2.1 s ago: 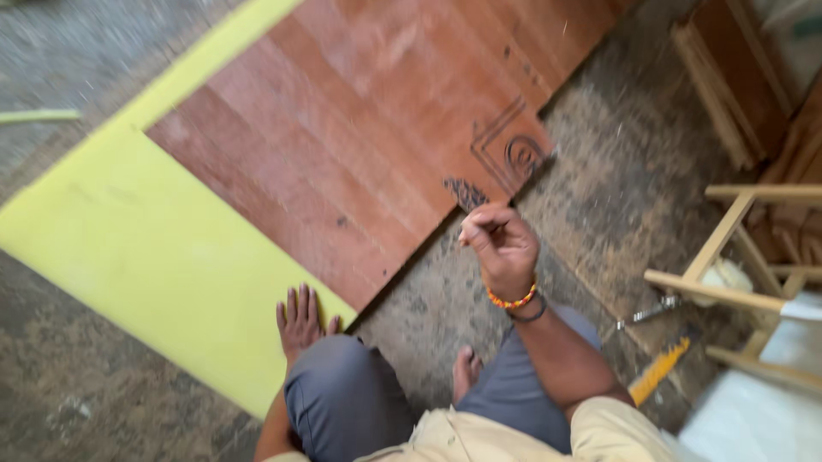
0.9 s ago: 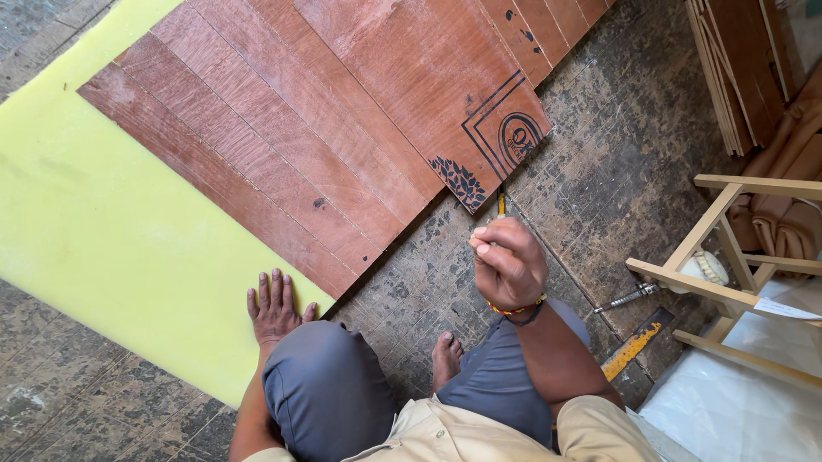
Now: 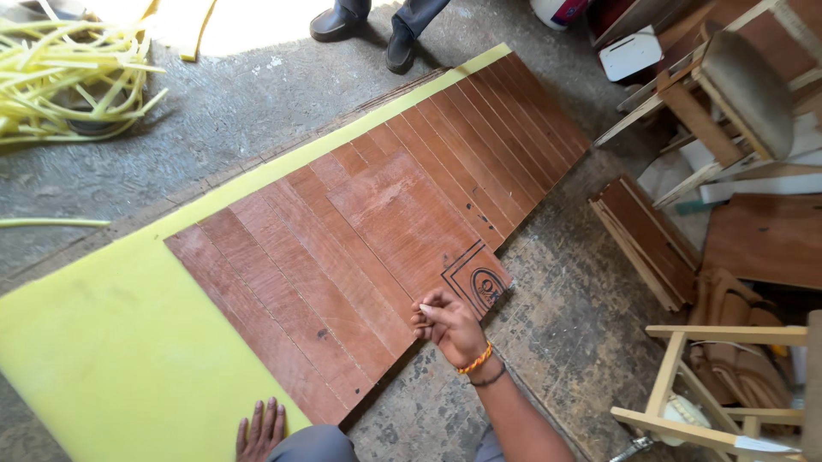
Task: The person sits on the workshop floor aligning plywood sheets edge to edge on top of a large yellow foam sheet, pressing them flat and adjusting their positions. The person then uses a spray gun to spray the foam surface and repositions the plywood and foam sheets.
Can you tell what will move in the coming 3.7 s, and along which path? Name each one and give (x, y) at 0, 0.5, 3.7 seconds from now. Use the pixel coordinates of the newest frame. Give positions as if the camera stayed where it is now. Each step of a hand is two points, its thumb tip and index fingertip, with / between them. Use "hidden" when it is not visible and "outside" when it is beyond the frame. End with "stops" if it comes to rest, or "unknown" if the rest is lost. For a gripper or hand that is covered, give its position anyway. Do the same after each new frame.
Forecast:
narrow plywood strip stamped TYPE AA: (250, 327) (250, 327) (267, 342)
left hand: (295, 427)/(281, 393) (295, 433)/(284, 401) (63, 294)/(57, 249)
right hand: (422, 309)/(424, 305) (344, 312)/(347, 303) (387, 373)/(377, 392)

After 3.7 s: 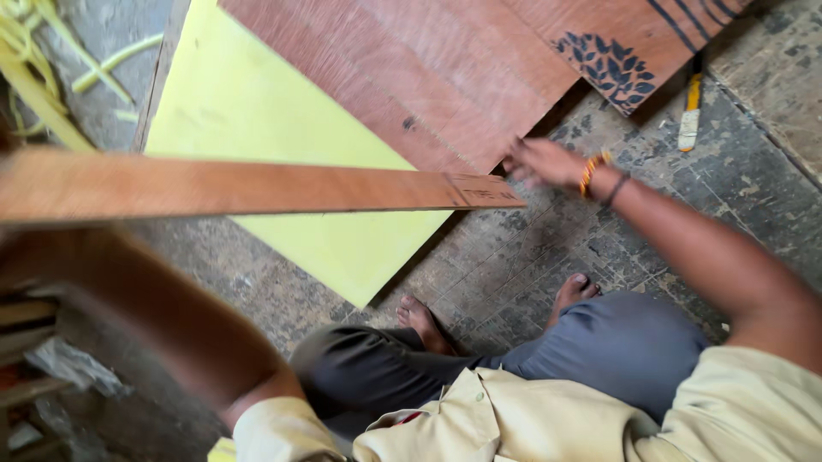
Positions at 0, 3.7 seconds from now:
wide plywood sheet with black print: (616, 32) (301, 175)
narrow plywood strip stamped TYPE AA: (244, 187) (508, 175)
right hand: (513, 142)/(505, 163) (429, 252)/(434, 257)

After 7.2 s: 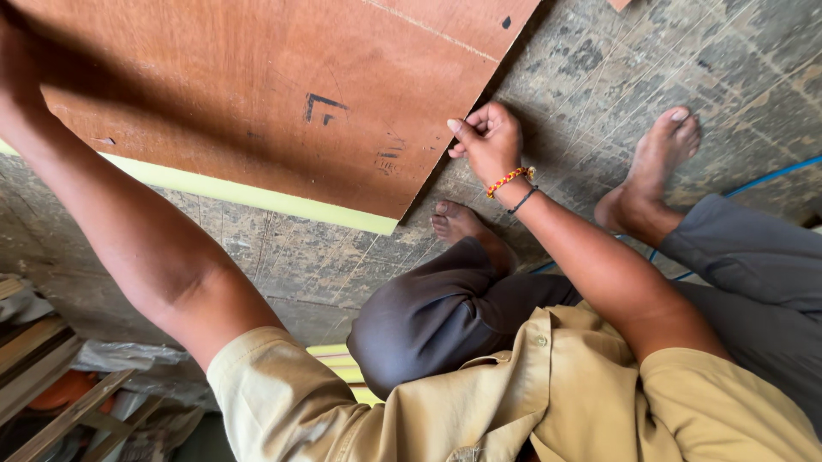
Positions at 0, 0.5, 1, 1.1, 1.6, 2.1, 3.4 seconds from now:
wide plywood sheet with black print: (244, 96) (249, 87) (200, 80) (183, 70) (106, 46) (134, 43) (177, 89)
right hand: (454, 121)/(469, 125) (461, 119)/(479, 121) (403, 58)/(379, 5) (412, 58)/(390, 10) outside outside outside

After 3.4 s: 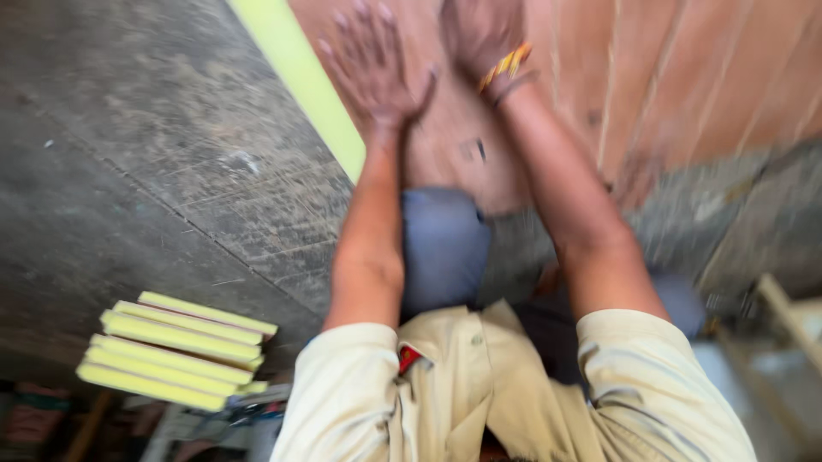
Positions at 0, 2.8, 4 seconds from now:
wide plywood sheet with black print: (437, 90) (417, 180) (417, 180)
narrow plywood strip stamped TYPE AA: (674, 83) (674, 83) (672, 33)
L-shaped yellow foam piece: hidden outside (505, 46)
left hand: (430, 70)/(376, 9) (609, 293)/(604, 215) (420, 131)/(402, 115)
right hand: (451, 20)/outside outside (625, 163)/(625, 161)

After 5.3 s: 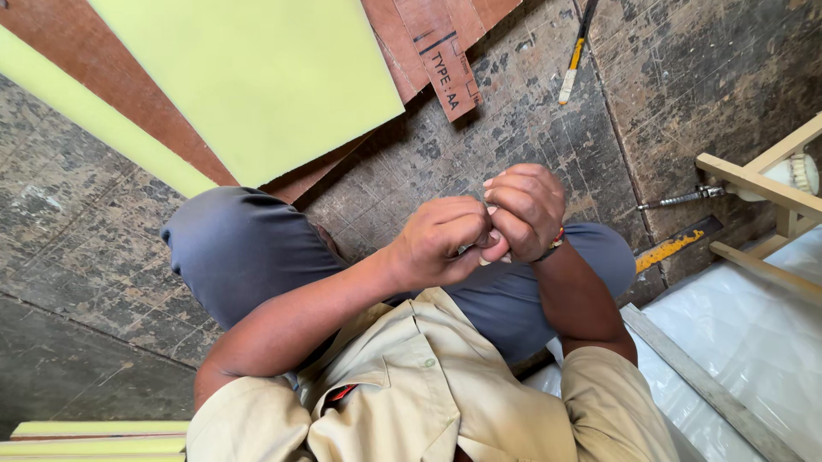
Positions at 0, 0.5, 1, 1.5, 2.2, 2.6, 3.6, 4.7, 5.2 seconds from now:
L-shaped yellow foam piece: (257, 71) (257, 71) (257, 71) (257, 71) (257, 71) (177, 34) outside (237, 37) (307, 38)
left hand: (504, 245)/(476, 240) (509, 249)/(473, 248) (464, 200)/(458, 158) (443, 225)/(438, 202) (401, 144)/(375, 119) (344, 90)/(298, 29) outside outside (274, 80)/(211, 15)
right hand: (479, 250)/(493, 208) (477, 235)/(494, 210) (538, 113)/(534, 112) (506, 130)/(513, 146) (412, 107)/(425, 85) (357, 88)/(365, 58) (505, 143)/(477, 129) (670, 271)/(663, 265) (587, 253)/(589, 256)

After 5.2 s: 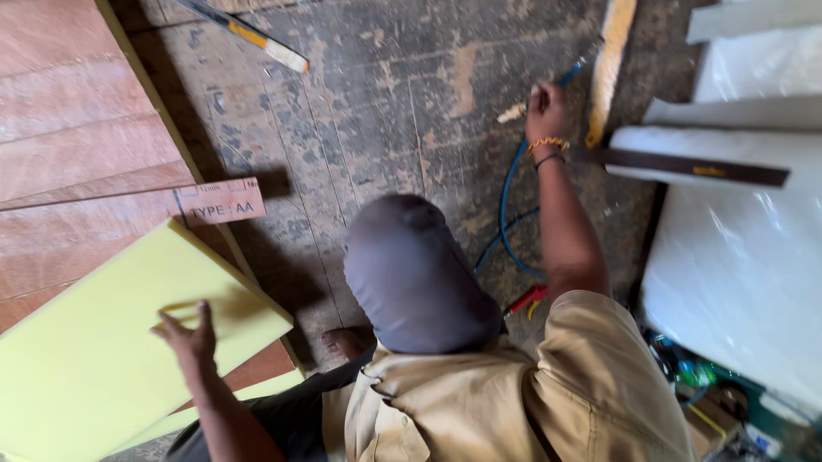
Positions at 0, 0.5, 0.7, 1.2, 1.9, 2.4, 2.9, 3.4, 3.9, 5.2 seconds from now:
spray gun with white cup: hidden hidden outside (517, 55) (160, 216) (173, 186) (122, 267) (124, 286) (136, 217) (215, 215)
blue air hose: (506, 193) (506, 193) (506, 193) (506, 193) (511, 180) (403, 179) (331, 259) (312, 296) (273, 304) (367, 397)
left hand: (206, 300)/(156, 312) (247, 307)/(206, 313) (264, 292)/(228, 284) (424, 181)/(410, 155) (284, 207)/(268, 193) (220, 193)/(178, 187) (156, 264)/(141, 262) (138, 298)/(172, 284) (175, 235)/(173, 231) unknown
right hand: (529, 75)/(537, 71) outside outside (474, 124)/(479, 117) (581, 39)/(590, 46) (353, 137)/(340, 129) (282, 216)/(276, 221) (267, 247)/(281, 264) (244, 246)/(185, 239) (270, 273)/(272, 269)

